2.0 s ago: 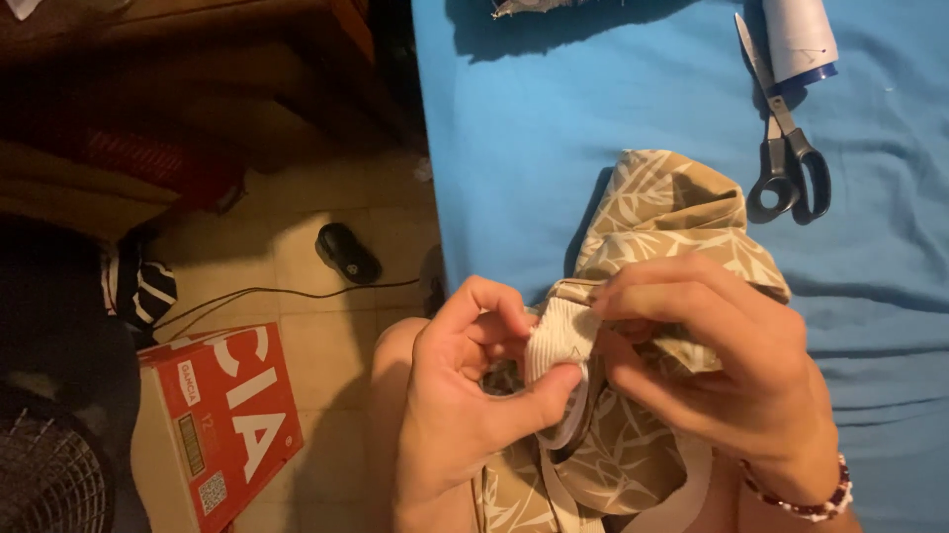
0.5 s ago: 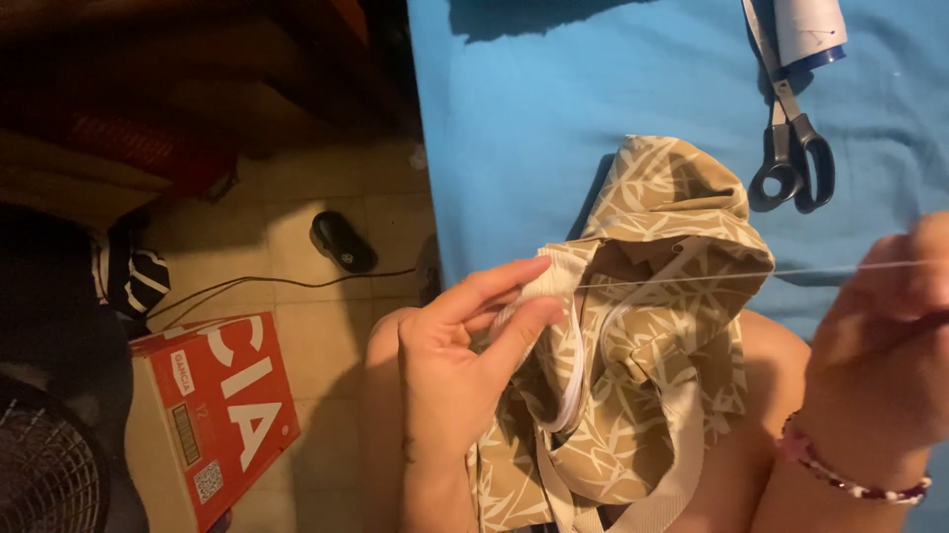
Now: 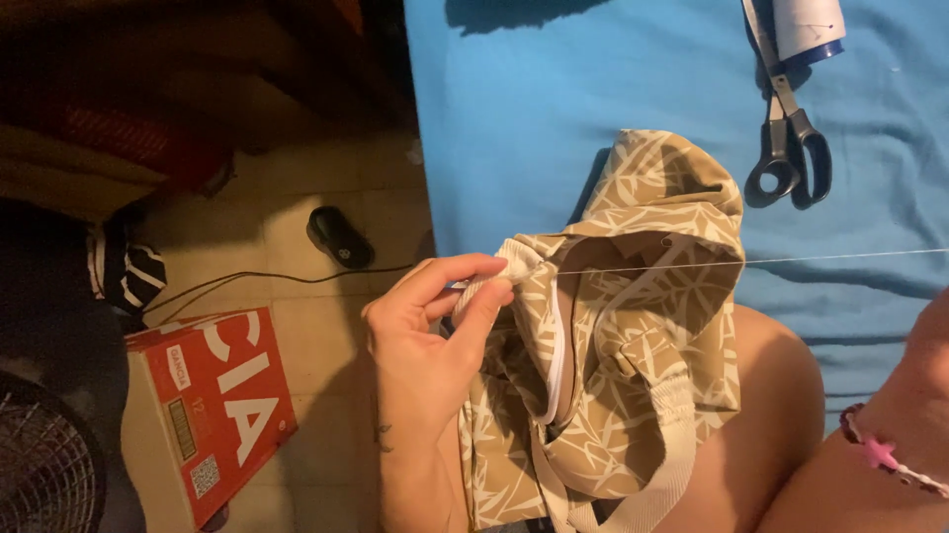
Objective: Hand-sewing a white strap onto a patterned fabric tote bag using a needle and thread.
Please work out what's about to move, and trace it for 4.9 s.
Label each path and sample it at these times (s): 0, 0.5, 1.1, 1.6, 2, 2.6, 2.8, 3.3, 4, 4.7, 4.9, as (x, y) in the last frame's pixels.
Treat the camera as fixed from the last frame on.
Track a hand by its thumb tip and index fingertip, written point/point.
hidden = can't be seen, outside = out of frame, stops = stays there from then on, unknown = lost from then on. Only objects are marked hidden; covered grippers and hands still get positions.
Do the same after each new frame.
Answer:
tan leaf-patterned tote bag: (623, 318) (628, 321) (629, 292) (628, 290) (628, 288) (632, 321) (625, 348) (623, 370) (597, 337) (596, 352) (595, 342)
white webbing strap: (512, 266) (567, 298) (576, 316) (571, 315) (568, 317) (547, 331) (543, 316) (536, 287) (532, 296) (527, 297) (504, 294)
sewing needle with white thread: (830, 262) (784, 257) (641, 299) (619, 302) (610, 304) (587, 289) (579, 283) (555, 267) (562, 302) hidden hidden
left hand: (507, 284)/(507, 269) (560, 330)/(553, 295) (571, 343)/(567, 307) (573, 338)/(564, 300) (567, 345)/(560, 297) (583, 371)/(573, 284) (514, 325)/(556, 279) (522, 303)/(531, 294) (532, 307)/(510, 337) (531, 303)/(528, 325) (528, 292)/(530, 309)

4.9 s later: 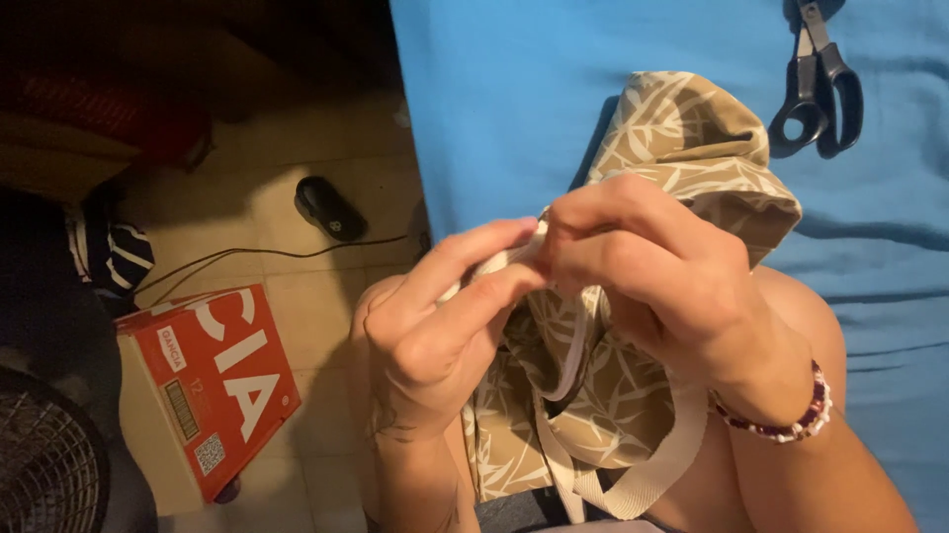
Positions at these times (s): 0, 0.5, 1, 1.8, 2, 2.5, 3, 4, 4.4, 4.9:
tan leaf-patterned tote bag: (608, 311) (630, 318) (634, 299) (628, 292) (627, 299) (626, 289) stops
white webbing strap: (504, 261) (520, 278) (555, 253) (546, 244) (543, 241) (537, 253) (536, 263) (532, 268) stops
sewing needle with white thread: hidden hidden hidden (579, 233) (575, 241) (549, 286) stops
left hand: (530, 258)/(533, 277) (540, 257)/(538, 256) (532, 238)/(535, 239) (518, 235)/(523, 233) (511, 230)/(520, 232) (515, 236)/(518, 241) (517, 251)/(519, 253) (529, 279)/(528, 258) stops
right hand: (610, 238)/(564, 260) (582, 226)/(575, 208) (592, 224)/(539, 178) (630, 248)/(629, 255) (605, 253)/(596, 252) (558, 303)/(555, 309) (549, 313)/(554, 323) (557, 307)/(556, 318) (559, 305)/(555, 314) (560, 303)/(556, 308)

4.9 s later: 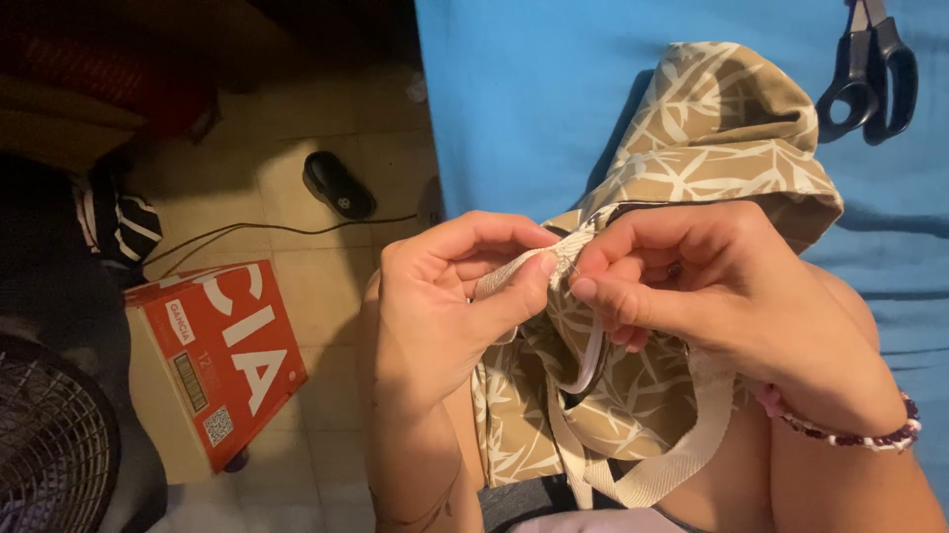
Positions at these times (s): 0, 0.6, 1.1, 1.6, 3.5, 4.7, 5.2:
tan leaf-patterned tote bag: (652, 274) (656, 268) (651, 285) (654, 283) (674, 266) (650, 268) (664, 273)
white webbing strap: (555, 253) (517, 281) (534, 274) (575, 249) (572, 236) (535, 218) (524, 199)
sewing needle with white thread: (568, 272) (566, 270) (610, 217) (584, 235) hidden (790, 200) (771, 215)
left hand: (555, 268)/(554, 247) (552, 271)/(562, 256) (574, 270)/(567, 246) (582, 264)/(557, 289) (570, 262)/(558, 280) (531, 236)/(516, 253) (521, 211)/(504, 248)
right hand: (584, 291)/(579, 296) (574, 287)/(566, 301) (628, 208)/(638, 183) (618, 235)/(584, 221) unknown

